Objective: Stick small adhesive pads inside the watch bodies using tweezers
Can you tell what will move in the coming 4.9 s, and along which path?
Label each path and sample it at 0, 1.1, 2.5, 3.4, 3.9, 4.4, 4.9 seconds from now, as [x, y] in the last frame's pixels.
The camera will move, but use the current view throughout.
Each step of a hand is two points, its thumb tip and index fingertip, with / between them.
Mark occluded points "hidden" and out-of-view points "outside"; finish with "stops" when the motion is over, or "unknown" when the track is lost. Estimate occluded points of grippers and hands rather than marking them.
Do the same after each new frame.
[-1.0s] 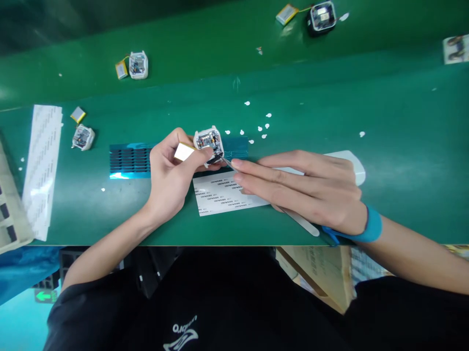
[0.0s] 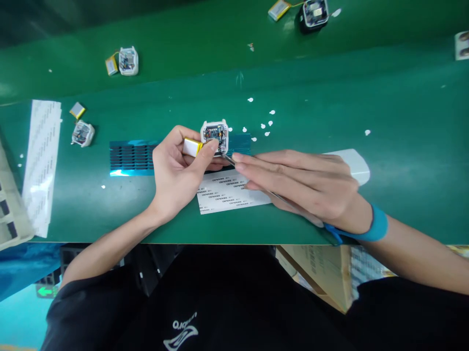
metal tweezers: [273, 193] [274, 183] [281, 173] [274, 150] [259, 192] [269, 186] [301, 155]
white watch body with battery: [215, 137] [23, 66] stops
white watch body with battery: [128, 61] hidden [243, 170] [236, 170] [235, 174] [239, 181] [252, 186]
right hand: [253, 181]/[234, 174] [256, 179]/[238, 172] [262, 152]/[253, 159] [275, 137]/[260, 129] [264, 176]/[241, 169] [252, 168]/[235, 169] [270, 154]/[252, 173]

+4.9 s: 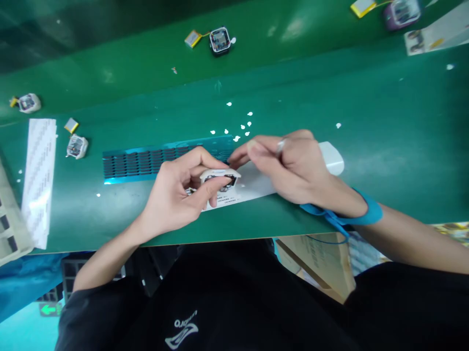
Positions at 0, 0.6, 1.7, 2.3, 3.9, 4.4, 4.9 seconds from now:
metal tweezers: [271, 151] [257, 157] [274, 134] [273, 134] [258, 167] [255, 172] [252, 177]
white watch body with battery: [220, 180] [223, 187] [229, 187] [229, 186] [212, 170] [190, 151] [166, 130]
left hand: [232, 177]/[225, 177] [210, 193]/[223, 192] [234, 202]/[244, 189] [233, 203]/[248, 189] [203, 183]/[214, 185] unknown
right hand: [243, 152]/[234, 171] [235, 167]/[265, 190] [245, 145]/[245, 170] [246, 140]/[245, 168] [220, 169]/[215, 168] [227, 151]/[208, 154] [227, 169]/[217, 155]

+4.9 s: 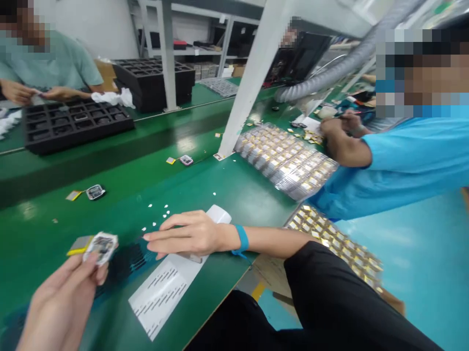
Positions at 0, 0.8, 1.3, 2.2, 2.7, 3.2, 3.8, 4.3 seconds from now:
metal tweezers: [180, 253] [182, 275] [180, 284] [177, 273] [172, 275] [169, 258] [162, 277] [175, 285]
white watch body with battery: [101, 248] [96, 271] [101, 270] [92, 275] [94, 278] [87, 258] [0, 286] outside
left hand: [108, 253]/[107, 255] [135, 256]/[119, 275] [139, 255]/[123, 273] [138, 251]/[122, 269] [141, 253]/[124, 270] [105, 243]/[102, 236] [5, 258]/[10, 244] [23, 263]/outside
right hand: [158, 258]/[149, 249] [165, 271]/[150, 283] [161, 277]/[151, 280] [166, 268]/[139, 278] [167, 275]/[131, 284] [167, 250]/[129, 257] [155, 253]/[114, 308] [162, 262]/[130, 323]

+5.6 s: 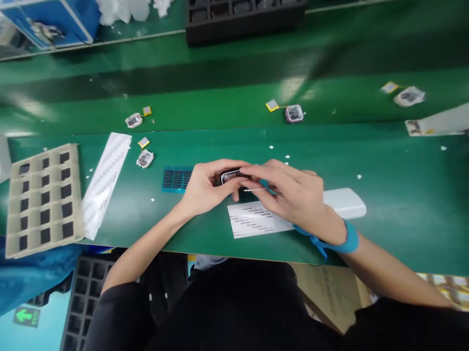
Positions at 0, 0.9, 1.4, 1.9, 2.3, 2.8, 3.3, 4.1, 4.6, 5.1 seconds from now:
metal tweezers: [258, 188] [255, 173] [258, 179] [263, 168] [254, 190] [249, 196] [262, 181] [252, 200] [266, 171] hidden
black watch body with battery: [232, 177] [226, 182] [227, 189] [229, 188] [228, 184] [228, 186] [233, 188] [235, 187] [231, 184] [238, 209]
left hand: [251, 184]/[252, 173] [245, 173]/[248, 175] [254, 181]/[254, 185] [249, 180]/[253, 177] [246, 178]/[238, 175] [249, 179]/[235, 181] [251, 185]/[240, 179] [258, 182]/[241, 180] [254, 183]/[247, 173] [268, 216]/[271, 210]
right hand: [245, 176]/[238, 169] [244, 176]/[246, 176] [255, 173]/[247, 174] [273, 164]/[259, 155] [257, 174]/[242, 174] [261, 180]/[246, 177] [251, 179]/[243, 182] [261, 183]/[240, 184] [242, 178]/[246, 183] unknown

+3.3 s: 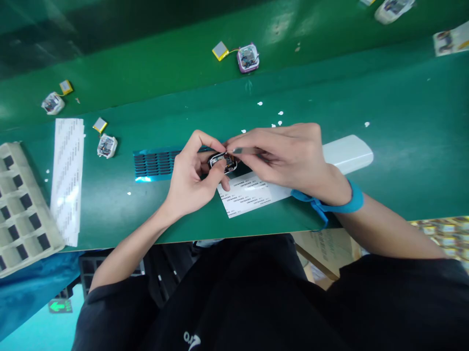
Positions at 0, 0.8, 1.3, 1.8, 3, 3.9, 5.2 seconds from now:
metal tweezers: [248, 151] [239, 176] [250, 137] hidden [321, 155] [336, 150] [307, 158]
black watch body with battery: [223, 163] [222, 164] [223, 162] [241, 192] [248, 187] [245, 183] [242, 173]
left hand: [235, 158]/[219, 153] [241, 153]/[221, 154] [236, 155]/[227, 144] [258, 193]/[261, 185] [248, 190]/[259, 183] [249, 181]/[255, 179] [250, 174]/[255, 160]
right hand: [234, 150]/[225, 156] [246, 153]/[222, 159] [221, 151]/[229, 157] unknown

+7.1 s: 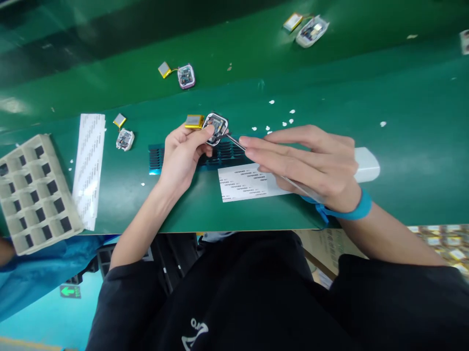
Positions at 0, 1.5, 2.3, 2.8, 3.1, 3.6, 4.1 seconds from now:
metal tweezers: [275, 170] [267, 173] [254, 166] [251, 163] [278, 164] [277, 167] [290, 185]
black watch body with battery: [215, 129] [214, 126] [141, 89] [106, 72] stops
purple watch body with battery: [186, 76] [186, 76] [186, 76] [190, 90] [192, 99] [250, 157] [243, 160]
left hand: [213, 128]/[207, 134] [222, 128]/[214, 129] [169, 89]/[154, 82] unknown
right hand: [256, 161]/[239, 156] [249, 162]/[228, 153] [246, 155]/[227, 156] [242, 160]/[227, 156] [260, 157]/[247, 159] [250, 150]/[246, 150] [251, 159]/[246, 154]

